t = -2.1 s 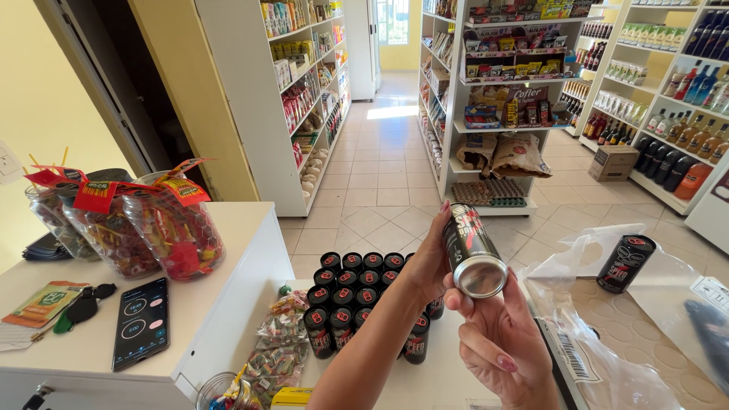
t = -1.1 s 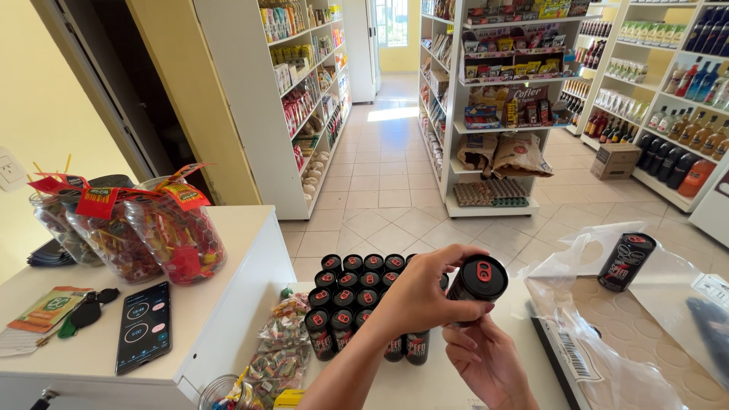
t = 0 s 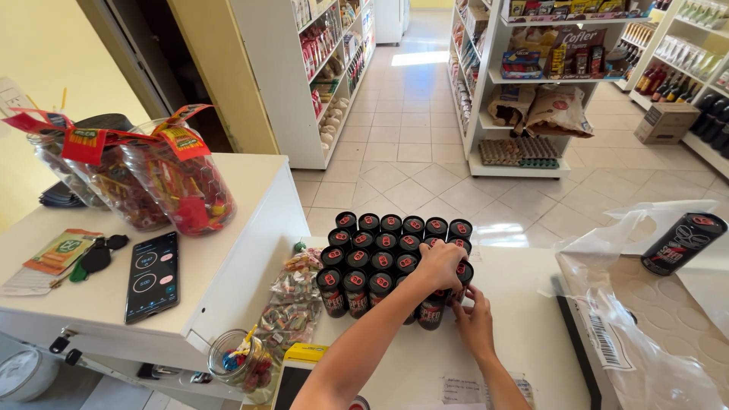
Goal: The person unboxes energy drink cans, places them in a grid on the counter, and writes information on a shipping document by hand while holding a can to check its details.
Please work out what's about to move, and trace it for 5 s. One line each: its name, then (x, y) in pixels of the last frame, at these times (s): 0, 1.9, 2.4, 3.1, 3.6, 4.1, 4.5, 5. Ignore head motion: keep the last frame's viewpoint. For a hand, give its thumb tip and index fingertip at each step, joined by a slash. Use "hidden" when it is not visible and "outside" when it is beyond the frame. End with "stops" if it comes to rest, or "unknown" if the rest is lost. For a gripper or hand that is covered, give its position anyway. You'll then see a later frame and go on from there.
black Speed energy drink can: (458, 280) hidden (437, 291) (437, 291) hidden hidden hidden hidden
black Speed energy drink can: (682, 244) hidden hidden (632, 243) (476, 293) (482, 281) (478, 281) (476, 279)

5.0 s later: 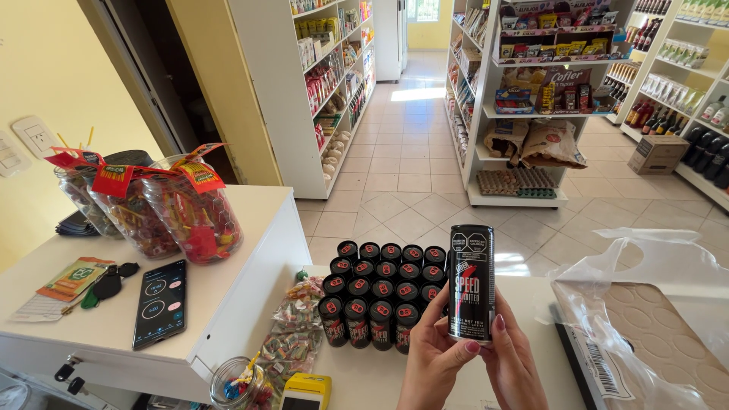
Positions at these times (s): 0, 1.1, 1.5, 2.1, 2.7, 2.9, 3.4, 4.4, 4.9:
black Speed energy drink can: (472, 282) (477, 290) (477, 297) (475, 300) (463, 308) (460, 310) (465, 311) (473, 348) (474, 346)
left hand: (480, 342)/(455, 281) (473, 324)/(456, 301) (487, 352)/(460, 298) (476, 352)/(458, 301) (466, 335)/(450, 294) (464, 336)/(449, 291) (470, 335)/(453, 292) (459, 387)/(456, 347) outside/(465, 393)
right hand: (498, 317)/(480, 280) (472, 320)/(481, 281) (493, 314)/(489, 279) (503, 314)/(489, 277) (496, 288)/(463, 269) (492, 288)/(454, 276) (491, 291)/(457, 282) (474, 345)/(496, 309) (465, 362)/(476, 332)

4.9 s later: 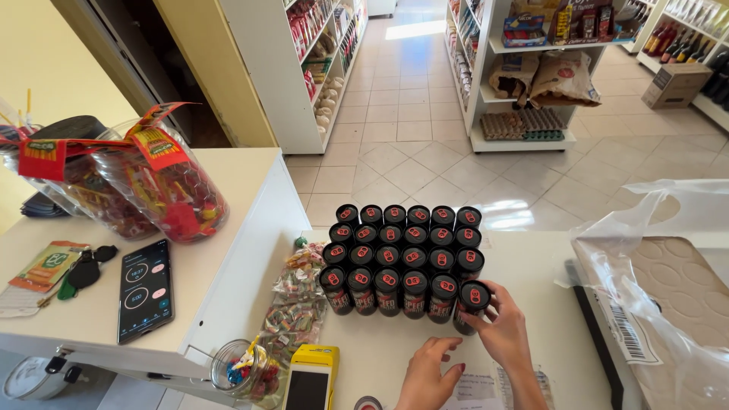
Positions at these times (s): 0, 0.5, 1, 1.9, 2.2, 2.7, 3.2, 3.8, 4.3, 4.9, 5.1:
roll of white price labels: (368, 404) (368, 404) (368, 404) outside (367, 401) (418, 367) (428, 375) (429, 380) (434, 400) stops
printed shipping document with QR code: (465, 405) (465, 405) (465, 405) (465, 405) outside outside outside stops
left hand: (460, 367)/(462, 341) outside/(467, 403) (457, 409)/(452, 402) outside/(351, 405) outside/(368, 389) (424, 382)/(414, 354) (433, 392)/(420, 359) (446, 403)/(422, 354) (444, 407)/(441, 387) (440, 408)/(437, 366) outside/(440, 369)
right hand: (462, 313)/(474, 283) (462, 315)/(482, 284) outside outside outside outside/(461, 408) outside/(438, 394) outside outside outside outside

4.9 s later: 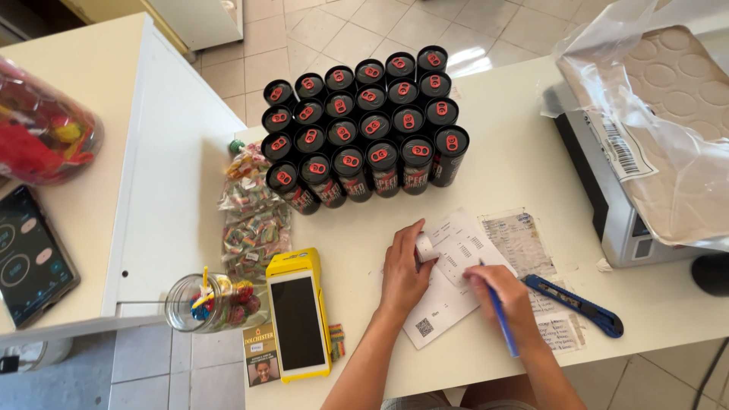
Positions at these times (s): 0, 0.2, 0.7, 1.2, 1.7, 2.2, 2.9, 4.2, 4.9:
blue ballpoint pen: (500, 313) (483, 317) (491, 305) (479, 301) (480, 303) (480, 304) (479, 303) (478, 303) (500, 290)
left hand: (432, 259)/(423, 224) (442, 263)/(426, 226) (445, 267)/(426, 226) stops
right hand: (478, 281)/(467, 273) (472, 287)/(462, 277) (467, 289)/(466, 280) (459, 291)/(463, 294) (458, 292)/(463, 296) (459, 294)/(464, 297) (460, 292)/(465, 297) (460, 289)/(467, 296) (476, 283)/(478, 289)

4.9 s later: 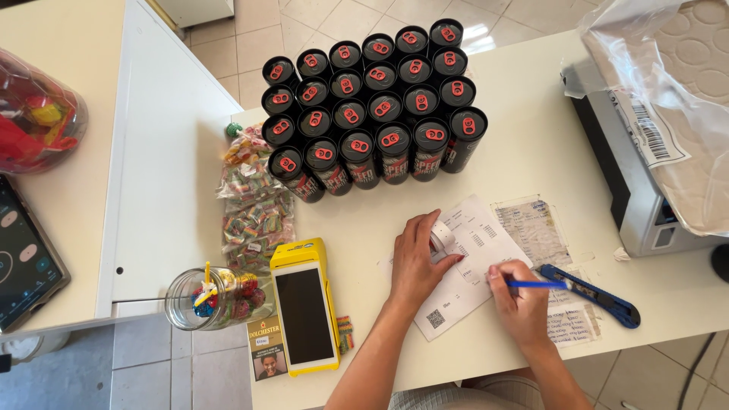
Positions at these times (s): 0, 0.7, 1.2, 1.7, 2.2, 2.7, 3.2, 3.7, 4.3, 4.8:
black Speed energy drink can: (462, 140) (462, 140) (462, 140) (462, 140) (462, 140) (462, 140) (454, 150) (455, 156) (458, 161) (457, 162)
blue ballpoint pen: (533, 284) (483, 263) stops
roll of white price labels: (441, 237) (444, 242) (444, 227) (448, 232) (433, 227) (424, 259) stops
left hand: (460, 258)/(437, 213) (467, 256)/(436, 214) (459, 255)/(449, 245) (459, 259)/(446, 232) (454, 259)/(440, 220) (441, 165)/(481, 132) (472, 152)/(470, 113) (474, 154)/(459, 132) (474, 157)/(463, 138) (462, 163)/(460, 141)
right hand: (492, 272)/(493, 278) (468, 282)/(481, 271) (468, 280)/(468, 264) (467, 277)/(464, 272) (472, 275)/(472, 272) (508, 234)/(509, 233) (499, 214)/(499, 209) (466, 163)/(473, 163) (453, 162)/(477, 148) (478, 185)/(480, 184)

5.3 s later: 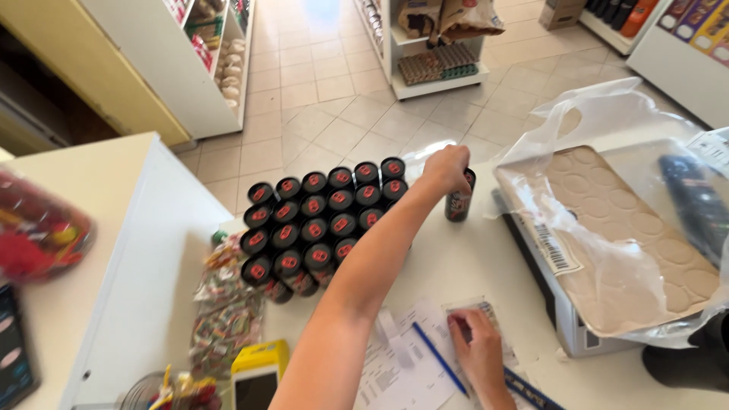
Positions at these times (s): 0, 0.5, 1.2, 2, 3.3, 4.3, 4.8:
black Speed energy drink can: hidden hidden (394, 213) (411, 271) stops
black Speed energy drink can: (460, 196) (459, 178) (442, 178) stops
blue ballpoint pen: (440, 359) (440, 359) (425, 336) (437, 336) outside outside outside
roll of white price labels: (390, 334) (390, 334) (390, 334) (390, 334) (357, 341) (365, 338) (359, 341)
left hand: (467, 195)/(464, 169) (477, 182)/(462, 148) (388, 205)/(398, 188) (419, 257)/(399, 225) (407, 368)/(400, 345) stops
right hand: (451, 321)/(450, 318) (449, 323)/(451, 318) (433, 343)/(446, 344) (451, 344)/(458, 337) (422, 390)/(430, 392) (438, 381)/(439, 382) (419, 398)/(424, 401)

